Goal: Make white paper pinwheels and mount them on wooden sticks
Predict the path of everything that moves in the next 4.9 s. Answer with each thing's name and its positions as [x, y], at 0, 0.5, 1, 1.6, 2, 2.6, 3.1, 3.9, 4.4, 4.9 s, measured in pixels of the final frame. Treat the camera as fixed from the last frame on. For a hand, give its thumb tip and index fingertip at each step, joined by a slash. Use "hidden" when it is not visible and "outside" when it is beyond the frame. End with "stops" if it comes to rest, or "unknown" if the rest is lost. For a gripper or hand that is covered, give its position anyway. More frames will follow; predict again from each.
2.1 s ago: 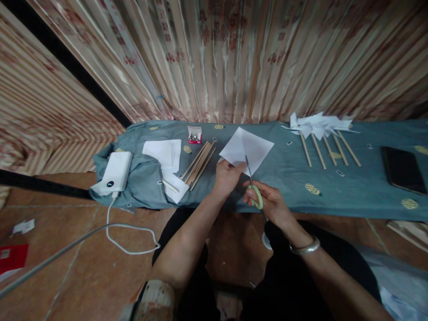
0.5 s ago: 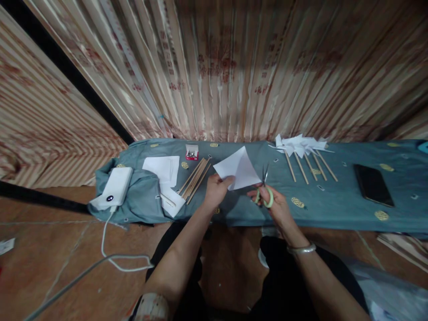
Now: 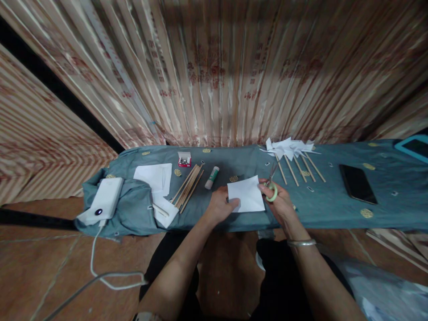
white paper square: [245, 194] [249, 184] [246, 183] [225, 172] [221, 172] [223, 173] stops
green-handled scissors: [270, 182] [271, 179] [269, 178] [246, 201] [236, 210] stops
left hand: [237, 200]/[241, 198] [241, 186]/[236, 196] [245, 183]/[241, 183] [223, 174]/[219, 173] [218, 175]/[215, 173] [219, 176]/[217, 175] [221, 177]/[219, 177] [221, 176]/[218, 175] [221, 177]/[219, 178] [222, 178]/[220, 179]
right hand: [257, 186]/[258, 182] [257, 183]/[262, 181] [255, 181]/[260, 181] [243, 209]/[235, 204] [231, 218]/[225, 216] stops

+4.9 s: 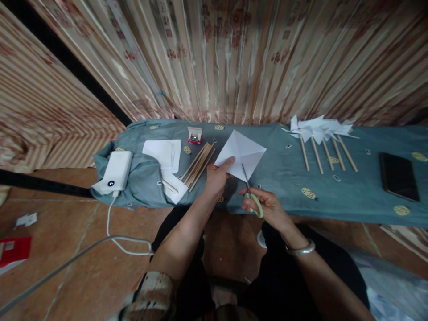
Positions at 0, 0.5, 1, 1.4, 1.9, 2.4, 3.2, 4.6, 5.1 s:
white paper square: [241, 155] [242, 157] [243, 157] [243, 157] [244, 157] [245, 157] [252, 172] [271, 164] [251, 159]
green-handled scissors: [249, 192] [250, 191] [251, 191] [251, 191] [250, 190] [250, 191] [299, 178] [297, 172] [278, 168]
left hand: [238, 158]/[233, 159] [240, 159]/[236, 161] [241, 160]/[236, 163] [241, 160]/[237, 163] [240, 160]/[236, 163] [242, 160]/[238, 162] [249, 173]/[244, 171] [269, 180]/[264, 175] [257, 170]/[250, 164]
right hand: [241, 202]/[239, 198] [243, 199]/[240, 197] [244, 199]/[239, 195] [244, 198]/[240, 196] [242, 200]/[242, 198] [242, 199]/[241, 197] [284, 180]/[282, 176] [276, 175]/[281, 172] [260, 170]/[264, 167]

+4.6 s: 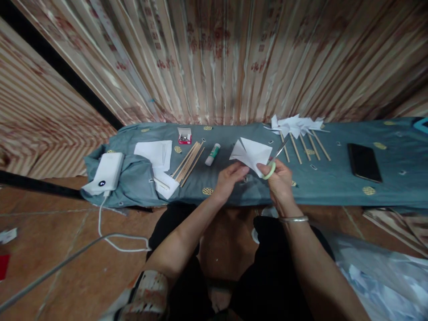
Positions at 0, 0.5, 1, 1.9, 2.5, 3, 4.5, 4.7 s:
white paper square: [251, 154] [234, 151] [222, 146] [228, 148] [227, 147] [226, 148] [230, 152] [230, 152]
green-handled scissors: [274, 160] [257, 157] [238, 179] stops
left hand: [249, 167]/[247, 165] [240, 160]/[234, 157] [227, 153]/[222, 153] [231, 156]/[227, 157] [230, 156]/[226, 157] [229, 158]/[226, 157] [232, 161]/[229, 160] [233, 161]/[229, 160]
right hand: [256, 163]/[262, 162] [241, 160]/[246, 158] [232, 185]/[229, 185] [233, 189]/[229, 189] stops

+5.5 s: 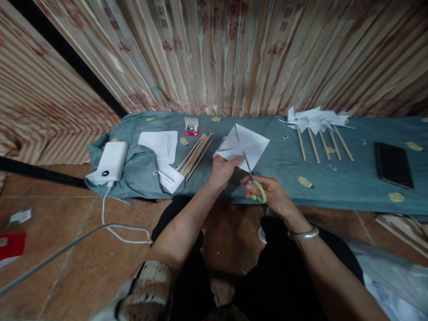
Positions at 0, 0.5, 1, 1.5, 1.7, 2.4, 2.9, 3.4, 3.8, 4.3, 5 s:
white paper square: [242, 147] [241, 147] [241, 146] [230, 138] [233, 139] [254, 160] [255, 159] [258, 152] [253, 154] [243, 142] [246, 144]
green-handled scissors: [252, 179] [252, 179] [251, 179] [254, 184] [266, 175] [292, 161] [285, 165] [279, 165] [273, 166] [255, 182] [254, 180]
left hand: [245, 157]/[240, 156] [244, 158]/[240, 154] [244, 157]/[240, 155] [234, 150]/[231, 145] [235, 151]/[230, 143] [249, 169]/[246, 166] [248, 165]/[247, 167] [253, 153]/[248, 157] [251, 150]/[246, 154] [239, 141]/[235, 145] [239, 143]/[238, 147]
right hand: [244, 186]/[242, 186] [243, 188]/[243, 186] [241, 188]/[242, 187] [248, 191]/[245, 191] [257, 182]/[254, 180] [272, 165]/[277, 160] [267, 170]/[273, 166] [261, 170]/[267, 165] [256, 170]/[260, 165] [248, 189]/[242, 189] [248, 185]/[243, 189]

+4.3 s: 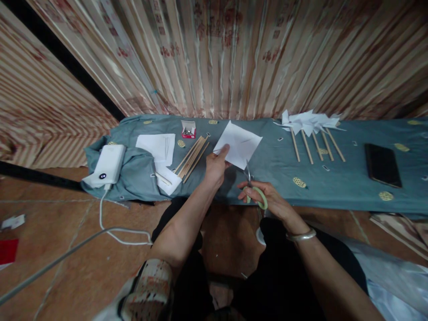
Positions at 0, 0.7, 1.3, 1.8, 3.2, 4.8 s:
right hand: [243, 190]/[238, 191] [243, 186]/[239, 190] [243, 187]/[240, 191] [241, 189]/[241, 191] [241, 187]/[242, 187] [245, 195]/[249, 192]

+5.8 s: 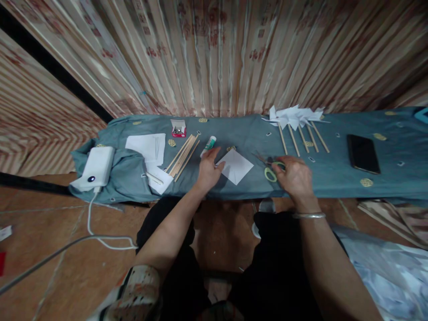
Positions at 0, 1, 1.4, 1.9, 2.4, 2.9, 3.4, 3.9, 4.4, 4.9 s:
green and white glue stick: [209, 145] [209, 145] [209, 145] [208, 148] [227, 153] [242, 149] [249, 148] [244, 151] [244, 155] [241, 156]
white glue stick cap: [204, 155] [204, 155] [204, 155] [205, 155] [216, 161] [210, 156] [210, 154] stops
left hand: [224, 163]/[225, 151] [226, 177]/[228, 169] [223, 177]/[225, 171] [208, 155]/[204, 146] [222, 163]/[223, 157] [214, 158]/[214, 154] [212, 158]/[219, 148] [231, 177]/[238, 172] stops
right hand: [272, 165]/[272, 161] [243, 174]/[238, 167] [254, 170]/[252, 167] [241, 166]/[237, 162] [227, 154]/[226, 157] [243, 147]/[242, 156] [240, 152]/[245, 152] [241, 153]/[244, 153] [238, 153]/[242, 154] [235, 156]/[238, 156]

